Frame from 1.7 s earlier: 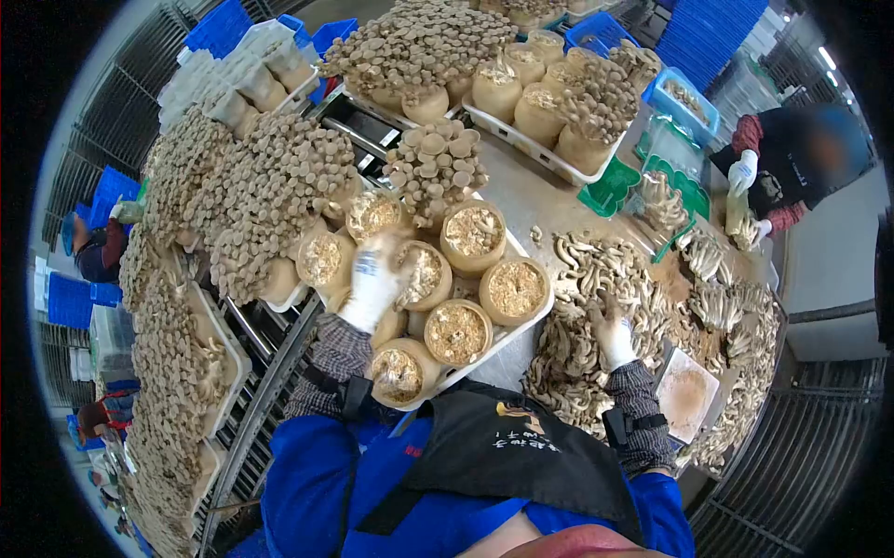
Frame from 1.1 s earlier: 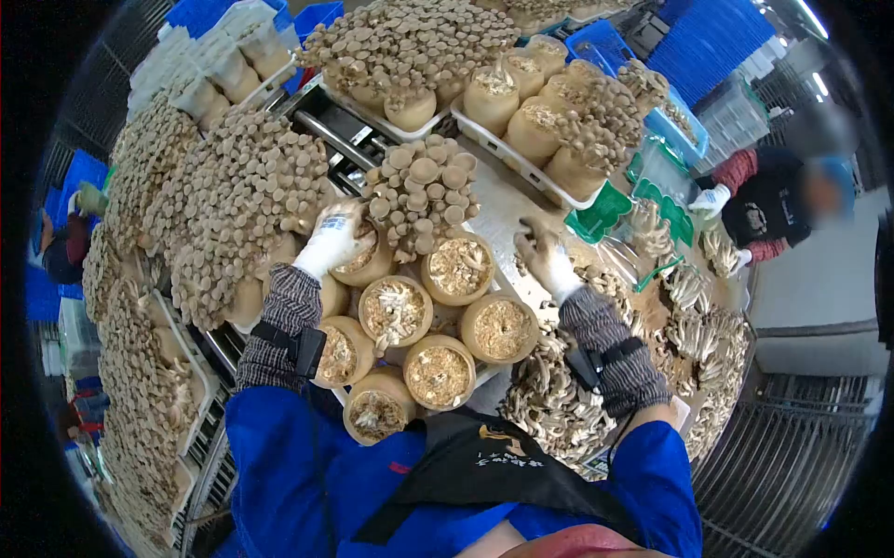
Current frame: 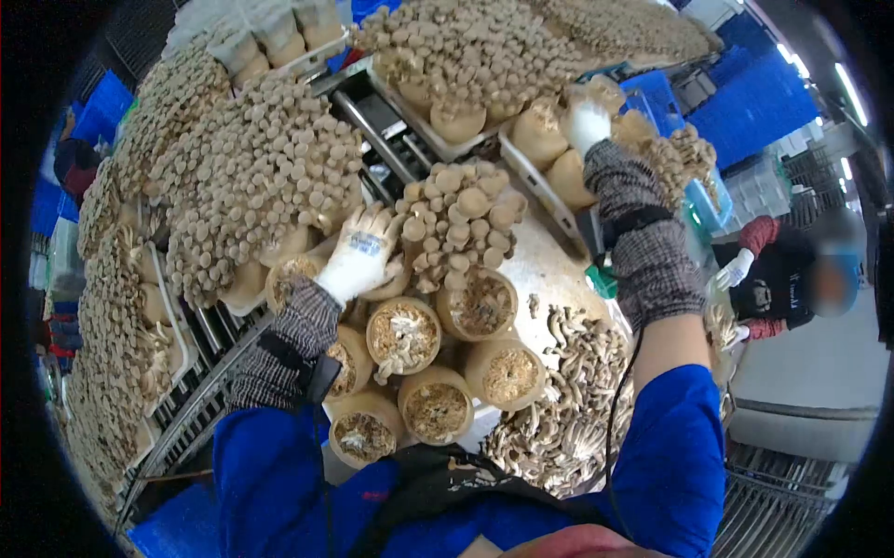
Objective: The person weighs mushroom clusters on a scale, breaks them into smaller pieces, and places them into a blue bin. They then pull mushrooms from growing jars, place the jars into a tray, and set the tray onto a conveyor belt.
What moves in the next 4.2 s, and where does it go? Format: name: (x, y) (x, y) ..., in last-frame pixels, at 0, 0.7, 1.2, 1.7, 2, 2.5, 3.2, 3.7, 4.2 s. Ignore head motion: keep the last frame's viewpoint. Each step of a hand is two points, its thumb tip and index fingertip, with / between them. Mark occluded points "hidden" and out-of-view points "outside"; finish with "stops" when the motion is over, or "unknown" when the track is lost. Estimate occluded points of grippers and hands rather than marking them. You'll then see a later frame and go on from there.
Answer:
harvested beige growing jar: (541, 133) (542, 149) (546, 151) (563, 126) (540, 239) (548, 285) (599, 252) (599, 252) (604, 259)
growing jar with mushroom cluster: (460, 222) (460, 222) (460, 222) (460, 222) (460, 222) (460, 222) (474, 206) (566, 138) (565, 147)
left hand: (397, 262)/(398, 216) (397, 260)/(398, 213) (397, 254)/(398, 211) (395, 253)/(395, 211) (394, 247)/(396, 218) (406, 252)/(396, 228) (428, 231)/(438, 191) (510, 155)/(525, 112) (528, 182)/(522, 152)
right hand: (563, 116)/(567, 108) (566, 163)/(565, 153) (565, 157)/(568, 150) (598, 125)/(598, 107) (580, 246)/(575, 226) (547, 265)/(553, 248) (550, 205)/(519, 191) (638, 140)/(616, 126) (580, 254)/(603, 236)

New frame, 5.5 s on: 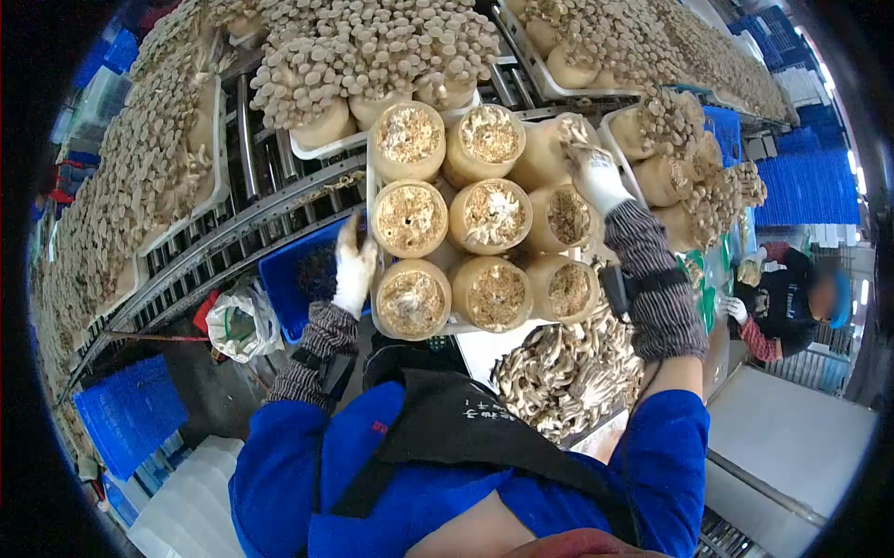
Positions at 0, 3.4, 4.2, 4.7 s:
white plastic tray of harvested jars: (483, 223) (241, 253) stops
left hand: (376, 234)/(362, 216) (310, 312)/(311, 307) (315, 397)/(313, 391) (329, 378)/(328, 371)
right hand: (571, 168)/(565, 155) (343, 304)/(346, 306) (453, 403)/(456, 401) (467, 404)/(471, 405)

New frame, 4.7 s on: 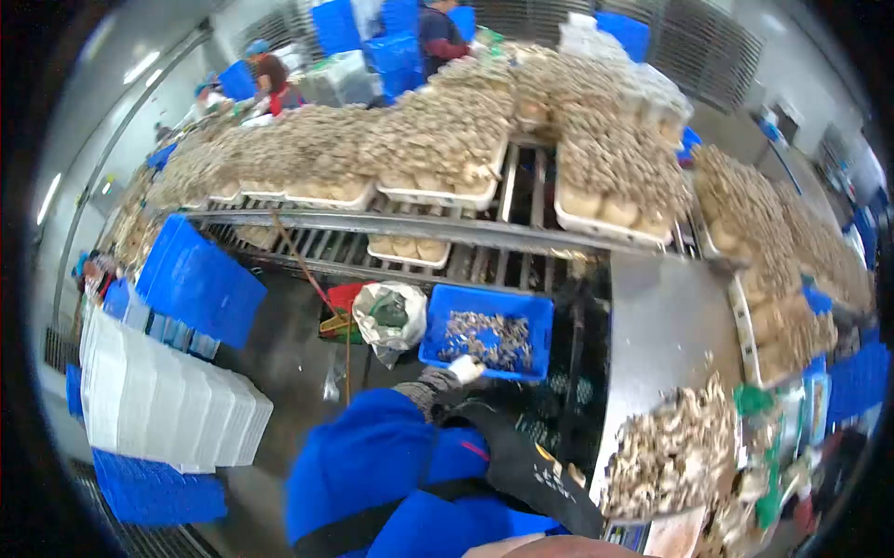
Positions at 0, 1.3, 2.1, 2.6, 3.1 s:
left hand: (485, 366)/(481, 365) (495, 289)/(488, 294) (530, 315)/(528, 315) (552, 342)/(549, 340) (538, 420)/(536, 415)
right hand: (563, 463)/(565, 468) (567, 428)/(565, 435) (558, 445)/(553, 452) (539, 474)/(534, 475) (457, 539)/(460, 543)

